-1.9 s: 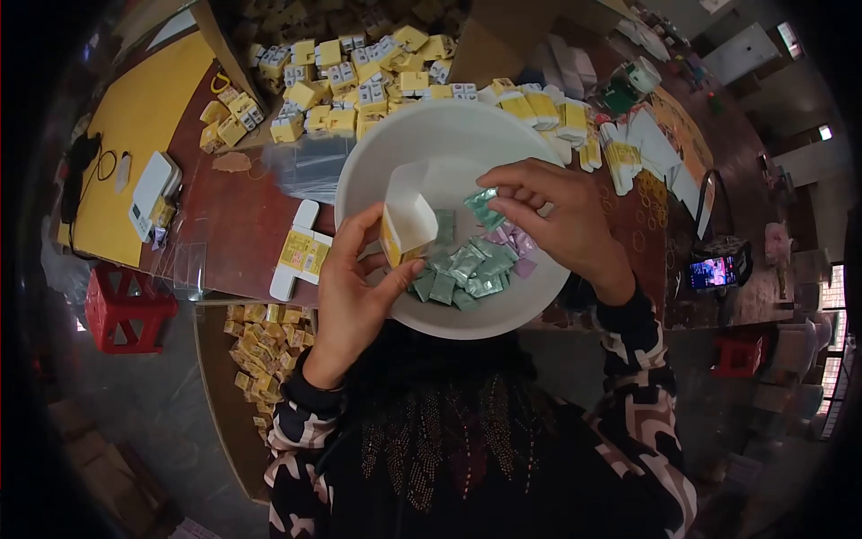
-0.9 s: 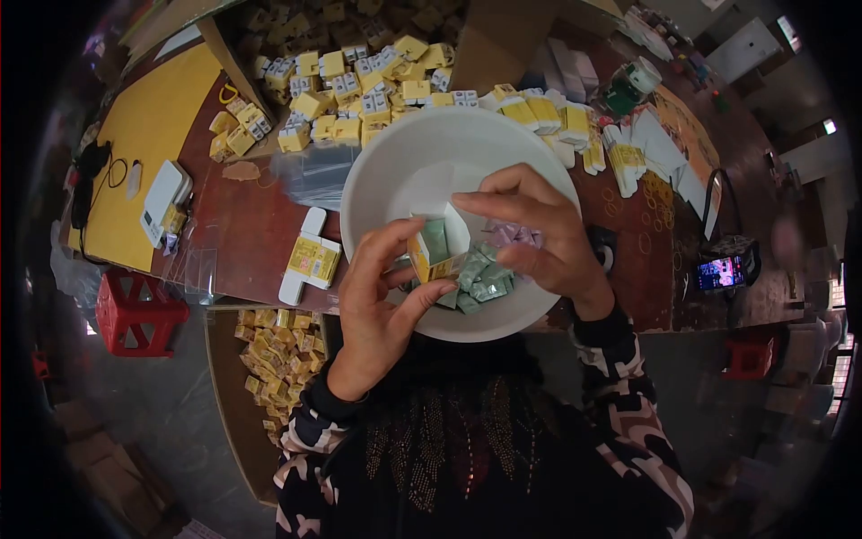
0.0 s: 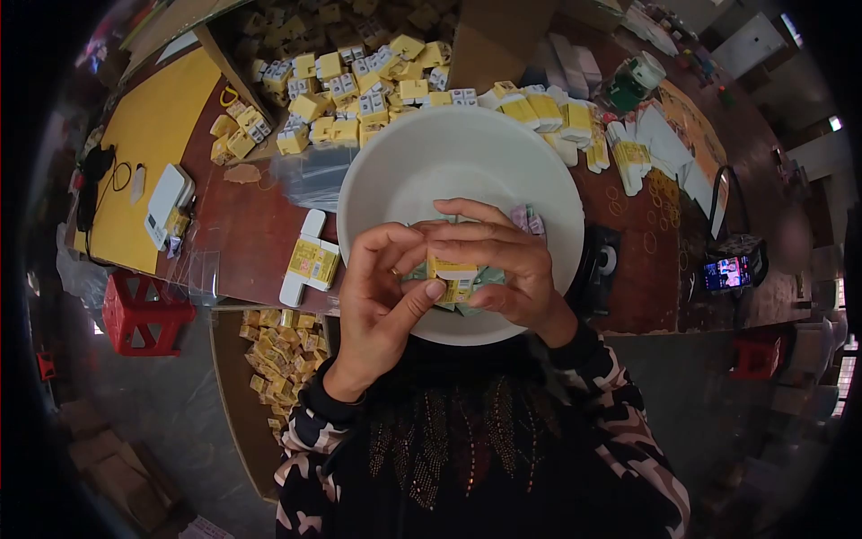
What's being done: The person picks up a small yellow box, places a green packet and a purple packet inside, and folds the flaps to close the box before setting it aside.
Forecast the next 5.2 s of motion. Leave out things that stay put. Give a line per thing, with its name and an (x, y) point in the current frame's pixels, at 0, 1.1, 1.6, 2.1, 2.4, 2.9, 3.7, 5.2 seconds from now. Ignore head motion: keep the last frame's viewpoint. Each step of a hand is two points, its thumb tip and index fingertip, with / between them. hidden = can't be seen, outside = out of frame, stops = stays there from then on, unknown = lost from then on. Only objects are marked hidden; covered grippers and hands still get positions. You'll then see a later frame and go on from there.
left hand: (443, 290)/(418, 232) (444, 289)/(443, 256) (421, 273)/(417, 249) (424, 265)/(415, 239) (413, 264)/(404, 239) (432, 271)/(427, 241) (440, 276)/(448, 241) (327, 277)/(282, 232)
right hand: (451, 295)/(437, 247) (456, 269)/(446, 245) (465, 274)/(457, 245) (478, 277)/(476, 252) (472, 272)/(466, 256) (456, 285)/(444, 234) (483, 264)/(472, 252) unknown

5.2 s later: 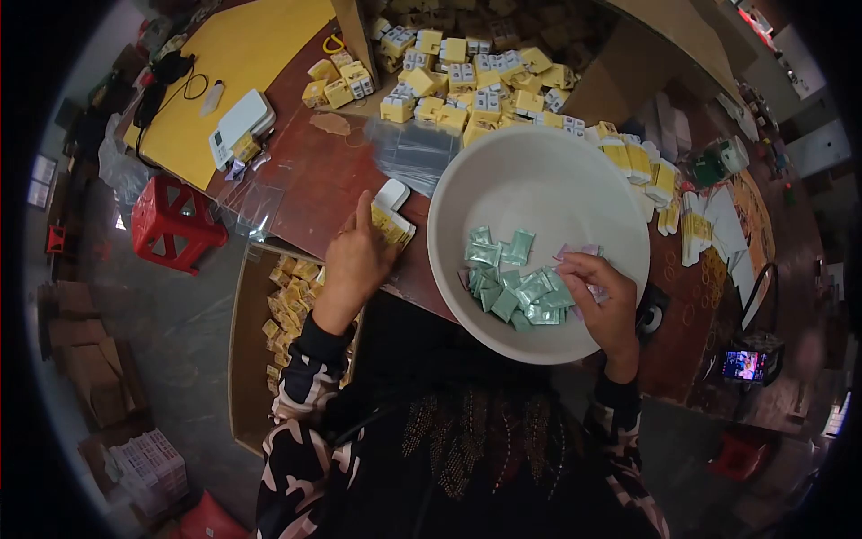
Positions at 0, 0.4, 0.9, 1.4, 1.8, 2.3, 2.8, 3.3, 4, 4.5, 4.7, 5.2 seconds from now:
small yellow box: (385, 220) (396, 230) (547, 295) (543, 307) (545, 304) (544, 294) (540, 293) (489, 241) (479, 224) (514, 259) (531, 256) (552, 300)
left hand: (394, 252)/(365, 194) (408, 263)/(373, 187) (530, 319)/(531, 263) (511, 312)/(511, 268) (532, 307)/(510, 230) (525, 308)/(508, 228) (531, 318)/(531, 259) (489, 254)/(460, 187) (479, 261)/(473, 207) (518, 288)/(511, 230) (527, 296)/(519, 223) (538, 327)/(552, 291)

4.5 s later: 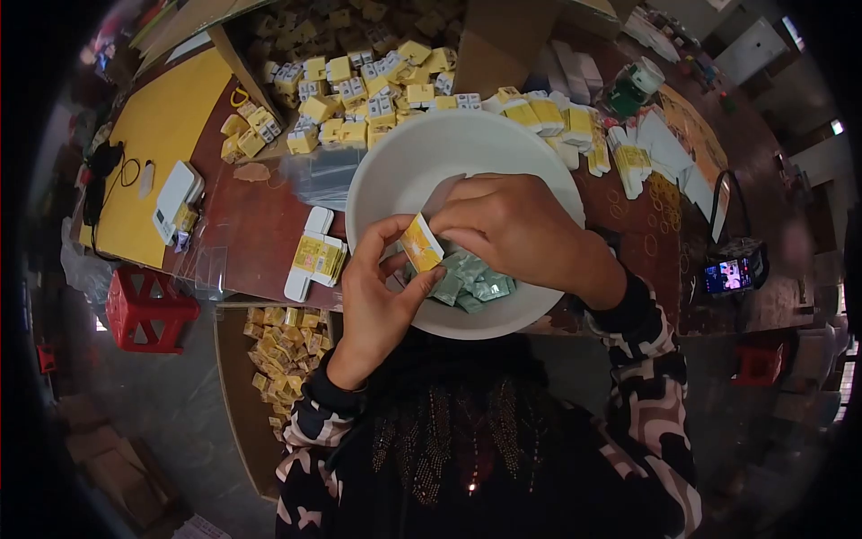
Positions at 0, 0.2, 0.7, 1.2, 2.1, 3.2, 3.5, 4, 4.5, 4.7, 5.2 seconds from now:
small yellow box: (423, 244) (431, 234) (462, 270) (458, 267) (451, 263) hidden hidden hidden hidden hidden hidden
small yellow box: (310, 253) (310, 253) (310, 253) (310, 253) (310, 253) (310, 253) (317, 242) (310, 246) (454, 264) (456, 276) (447, 272)
left hand: (438, 269)/(412, 217) (442, 274)/(410, 208) (462, 301)/(461, 262) (460, 282)/(431, 228) (462, 285)/(440, 234) (290, 348)/(274, 314) (335, 269)/(298, 224) (325, 270)/(273, 213) (457, 307)/(455, 254) (459, 311)/(463, 273) (458, 296)/(422, 240)
right hand: (456, 237)/(444, 229) (483, 220)/(472, 191) (461, 294)/(445, 237) (461, 289)/(443, 248) (458, 256)/(448, 235) (494, 222)/(483, 191) (488, 238)/(475, 208) (448, 261)/(435, 222) (470, 283)/(457, 215) (469, 288)/(449, 241) (459, 295)/(451, 261)

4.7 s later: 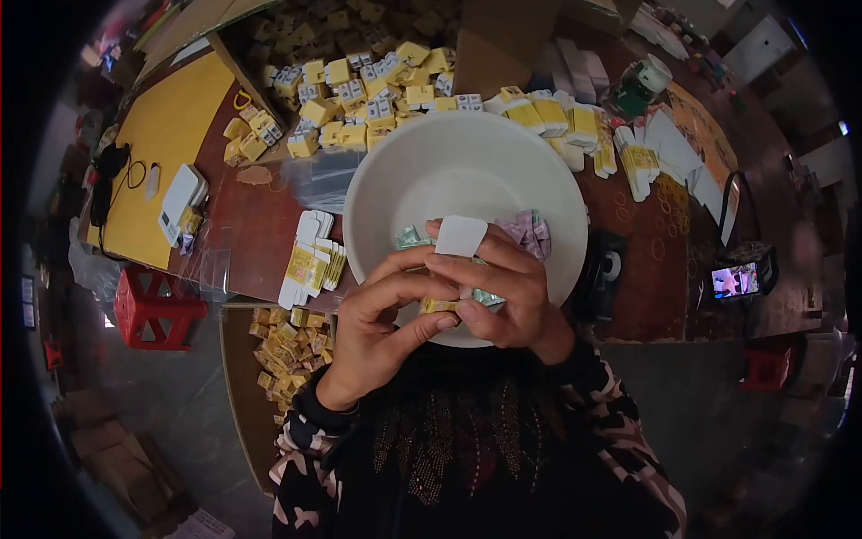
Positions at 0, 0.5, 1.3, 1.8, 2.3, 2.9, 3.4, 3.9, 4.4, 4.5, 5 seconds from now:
small yellow box: (446, 287) (437, 283) (435, 287) (355, 246) (363, 232) (417, 245) (434, 260) (431, 274) (410, 281) (413, 276) (423, 271)
green packet: hidden hidden hidden (440, 247) (436, 247) (411, 214) (432, 252) hidden hidden hidden hidden
left hand: (449, 322)/(453, 284) (448, 308)/(411, 250) (452, 307)/(431, 256) (350, 243)/(318, 232) (358, 268)/(349, 209) (438, 271)/(404, 224) (447, 291)/(432, 227) (437, 314)/(409, 269) (424, 307)/(387, 221) (429, 301)/(389, 219) (440, 298)/(406, 224)
right hand: (460, 299)/(438, 252) (449, 307)/(439, 272) (456, 291)/(453, 275) (479, 222)/(478, 192) (454, 254)/(446, 246) (442, 224)/(429, 194) (446, 284)/(432, 209) (473, 281)/(450, 227) (436, 310)/(420, 260) (433, 303)/(420, 261) (444, 271)/(431, 254)

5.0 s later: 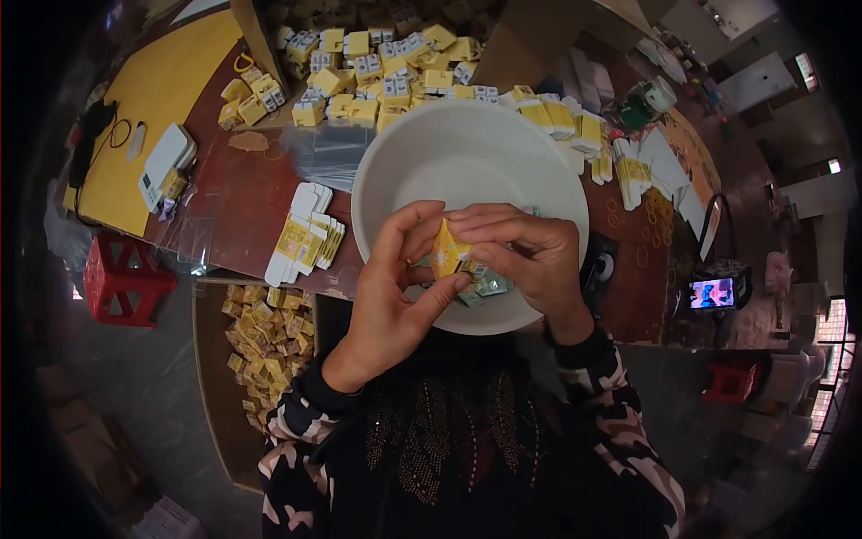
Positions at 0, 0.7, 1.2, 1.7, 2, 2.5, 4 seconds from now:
small yellow box: (453, 252) (461, 267) (464, 247) (467, 256) (450, 256) hidden hidden
small yellow box: (294, 239) (294, 239) (294, 239) (294, 239) (294, 239) (298, 235) (428, 242)
left hand: (466, 281)/(440, 203) (459, 277)/(452, 237) (460, 277)/(458, 264) (465, 293)/(477, 299) (442, 296)/(454, 302) (305, 278)/(276, 226) (480, 278)/(472, 234)
right hand: (474, 254)/(464, 235) (475, 268)/(478, 254) (473, 276)/(474, 271) (488, 246)/(471, 226) (489, 224)/(461, 219) (512, 213)/(492, 211) (486, 271)/(508, 208)

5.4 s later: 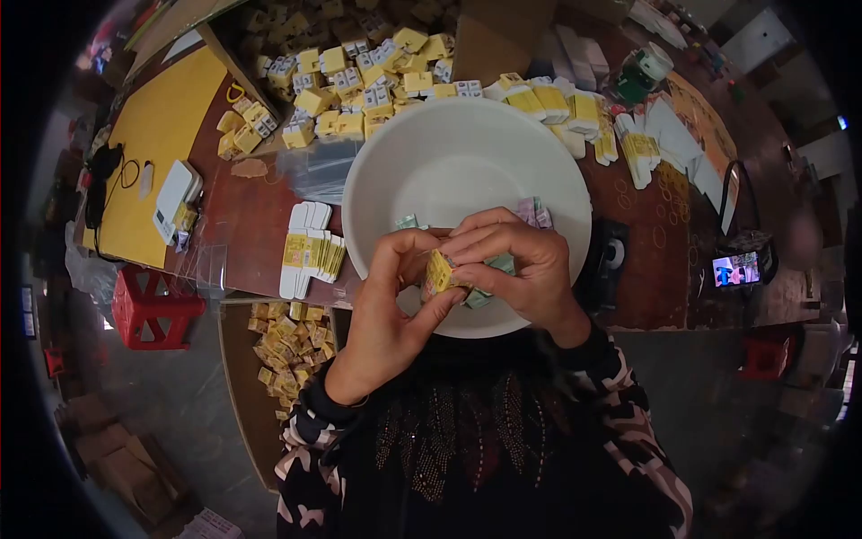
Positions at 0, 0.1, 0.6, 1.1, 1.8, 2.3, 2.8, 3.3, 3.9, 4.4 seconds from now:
small yellow box: (443, 272) (443, 274) (446, 280) (374, 240) (405, 237) (439, 247) (462, 249) (469, 280) (446, 263) (447, 263)
purple packet: hidden hidden hidden hidden (479, 216) (458, 239) (464, 237) hidden hidden hidden
left hand: (461, 294)/(435, 240) (458, 296)/(433, 242) (458, 293)/(440, 251) (371, 243)/(341, 211) (405, 273)/(395, 214) (455, 279)/(432, 225) (466, 285)/(439, 209) (472, 298)/(452, 238) (462, 292)/(426, 220) (465, 293)/(427, 217)
right hand: (459, 277)/(459, 262) (459, 274)/(459, 262) (464, 284)/(463, 266) (512, 190)/(506, 165) (485, 212)/(475, 206) (469, 226)/(462, 215) (503, 284)/(486, 197) (475, 295)/(454, 243) (469, 287)/(456, 257) (461, 277)/(450, 251)

